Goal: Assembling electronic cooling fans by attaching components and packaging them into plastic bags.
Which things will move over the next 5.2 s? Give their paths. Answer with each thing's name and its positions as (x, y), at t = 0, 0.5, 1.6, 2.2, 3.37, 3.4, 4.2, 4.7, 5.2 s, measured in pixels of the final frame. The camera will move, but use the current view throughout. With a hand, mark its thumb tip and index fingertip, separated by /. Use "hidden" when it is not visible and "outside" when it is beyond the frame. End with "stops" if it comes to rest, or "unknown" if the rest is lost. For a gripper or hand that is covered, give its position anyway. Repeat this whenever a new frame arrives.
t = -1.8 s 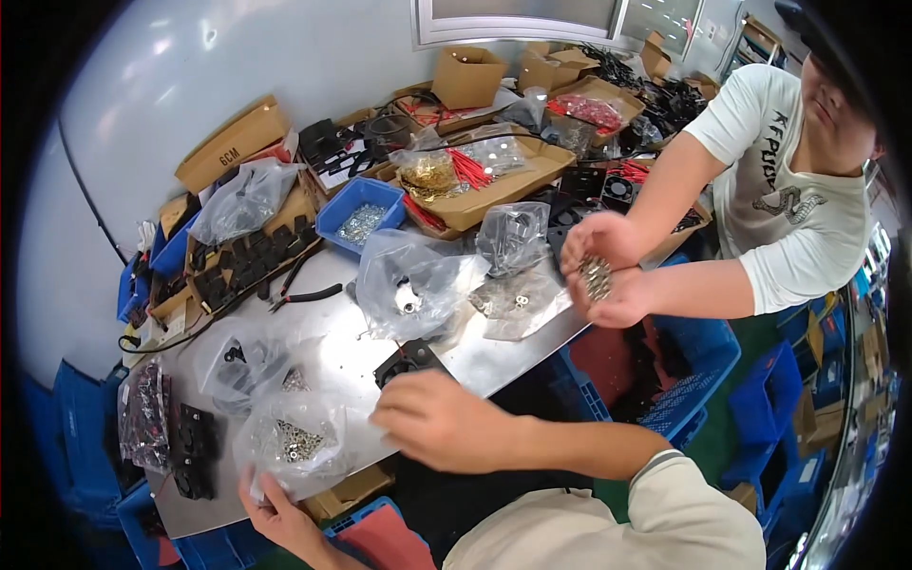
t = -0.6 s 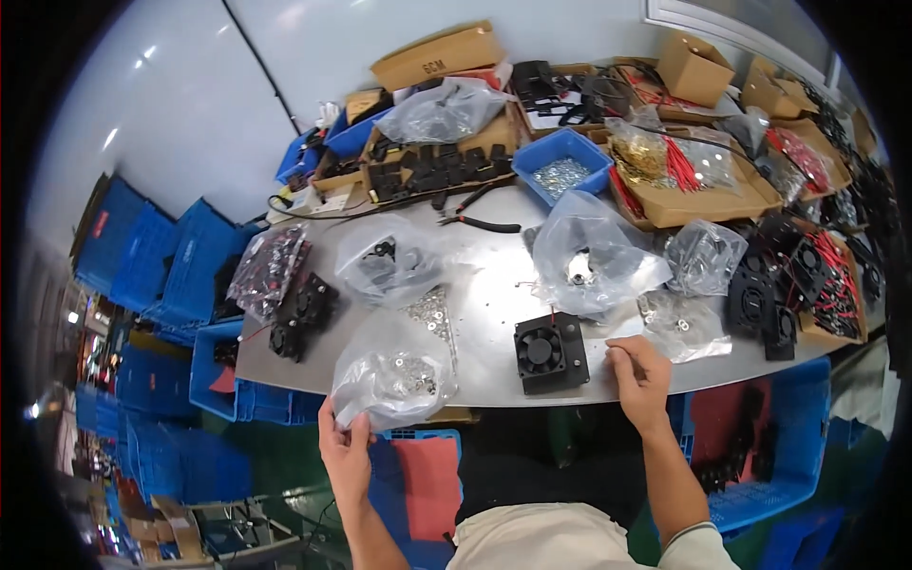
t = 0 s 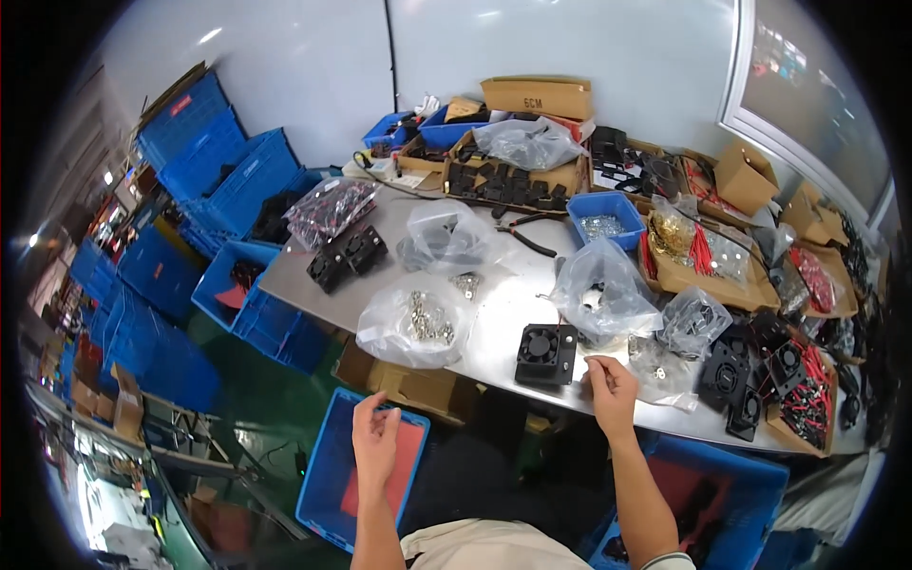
clear plastic bag of small silver metal nuts: (415, 322) (415, 322) (425, 318) (428, 323) (416, 315) (418, 316) (408, 311) (432, 316) (432, 313)
left hand: (395, 414)/(384, 394) (409, 426)/(409, 417) (416, 318)/(405, 290) (414, 317)/(402, 294) (403, 322)/(389, 287) (408, 323)/(392, 289) (392, 295)/(385, 287) (415, 316)/(407, 296) (399, 289)/(415, 287)
right hand: (590, 364)/(585, 363) (595, 354)/(589, 354) (448, 374)/(458, 353) (480, 403)/(481, 390) (446, 316)/(456, 301) (447, 317)/(456, 304) (450, 327)/(448, 311) (469, 292)/(466, 293) (447, 271)/(443, 281)

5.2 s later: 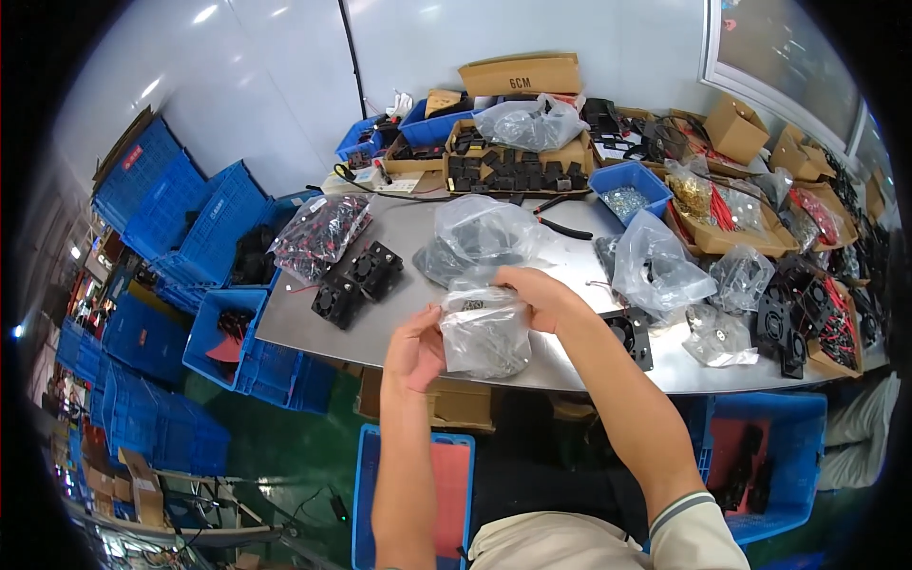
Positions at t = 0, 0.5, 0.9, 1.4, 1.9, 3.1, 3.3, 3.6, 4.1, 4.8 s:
left hand: (434, 307)/(452, 301) (448, 306)/(462, 307) (437, 305)/(442, 300) (456, 322)/(446, 321) (459, 334)/(462, 326) (469, 327)/(468, 306) (462, 324)/(461, 296) (466, 339)/(459, 306) (450, 344)/(452, 313) (435, 297)/(438, 292)
right hand: (486, 276)/(481, 288) (484, 285)/(484, 294) (489, 283)/(512, 275) (497, 333)/(508, 308) (498, 322)/(499, 309) (493, 326)/(478, 290) (504, 329)/(488, 279) (506, 334)/(491, 281) (511, 301)/(510, 289) (496, 277)/(497, 283)

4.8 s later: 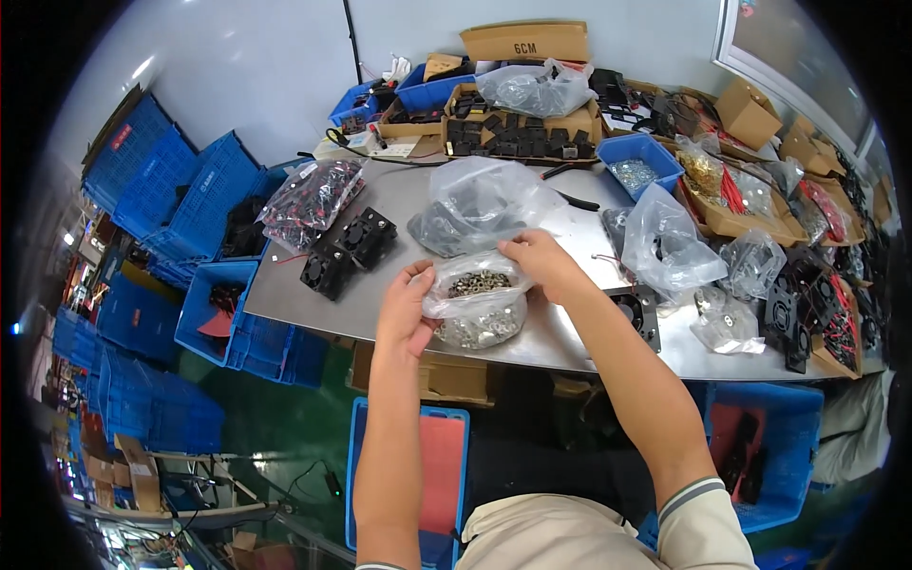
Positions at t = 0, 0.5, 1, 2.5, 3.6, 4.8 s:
clear plastic bag of small silver metal nuts: (477, 296) (479, 296) (489, 295) (477, 263) stops
clear plastic bag of small black plastic parts: (477, 207) (477, 207) (477, 207) (467, 204) (477, 194) (465, 222)
left hand: (429, 269)/(433, 264) (470, 323)/(456, 278) (467, 316)/(458, 296) (433, 194)/(429, 166) (524, 236)/(503, 250) (413, 231)/(411, 208)
right hand: (494, 248)/(495, 254) (508, 306)/(493, 264) (518, 293)/(511, 281) (491, 197)/(502, 171) (487, 145)/(505, 151) (504, 196)/(495, 191)

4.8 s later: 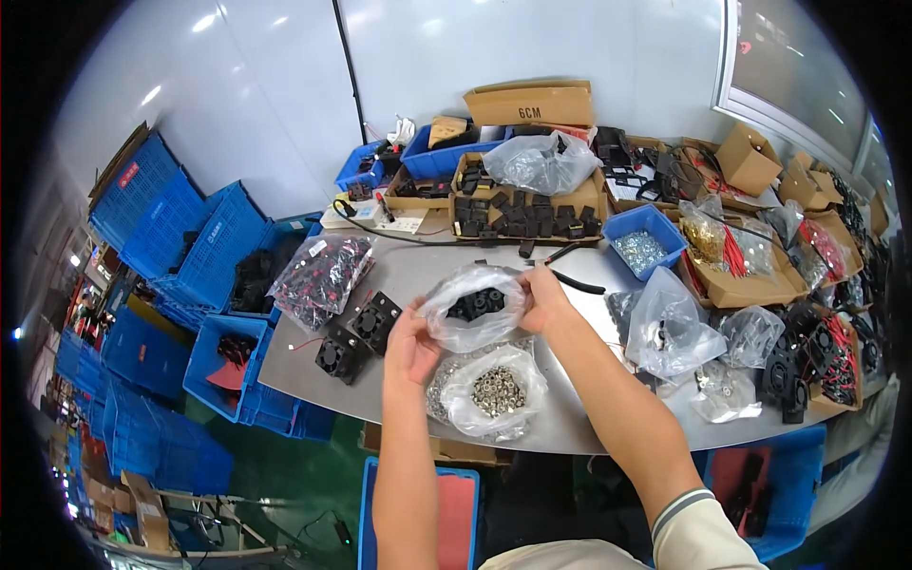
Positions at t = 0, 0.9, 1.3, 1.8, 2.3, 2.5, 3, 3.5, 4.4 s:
clear plastic bag of small black plastic parts: (475, 306) (490, 311) (467, 309) (476, 309) (487, 308) (491, 308) (493, 301) (493, 310) (489, 308)
left hand: (424, 319)/(421, 293) (450, 293)/(457, 303) (456, 302)/(449, 298) (439, 309)/(432, 301) (443, 289)/(446, 302) (446, 284)/(447, 299) (472, 308)/(468, 275) (463, 310)/(442, 275) (463, 321)/(459, 305)
right hand: (512, 280)/(503, 274) (496, 288)/(493, 297) (500, 299)/(492, 288) (506, 301)/(504, 296) (512, 278)/(505, 283) (514, 286)/(515, 289) (513, 326)/(492, 274) (511, 299)/(526, 258) (525, 324)/(506, 311)

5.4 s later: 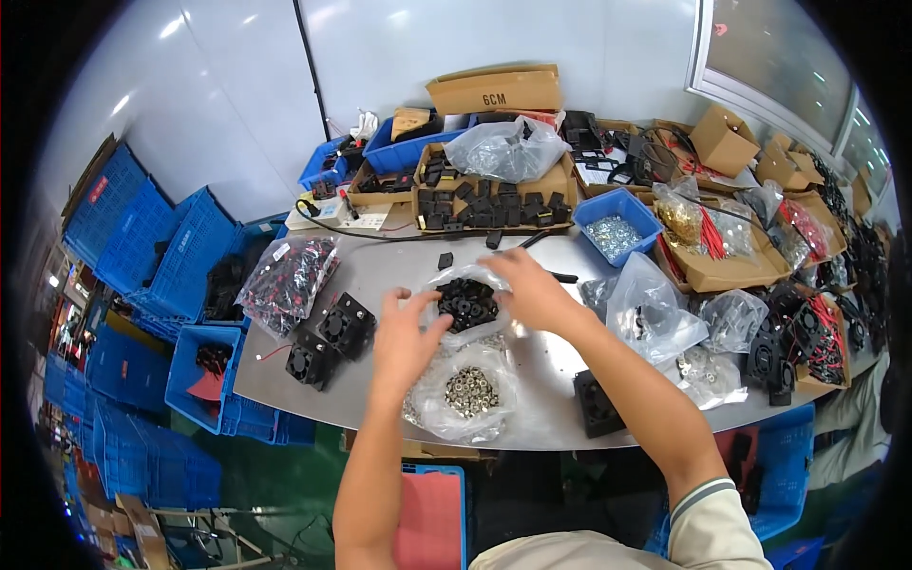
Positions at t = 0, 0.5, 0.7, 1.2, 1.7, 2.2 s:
right hand: (504, 296)/(489, 257) (484, 284)/(495, 247) (480, 285)/(470, 270) (501, 287)/(480, 269) (506, 335)/(497, 334) (511, 305)/(493, 284)

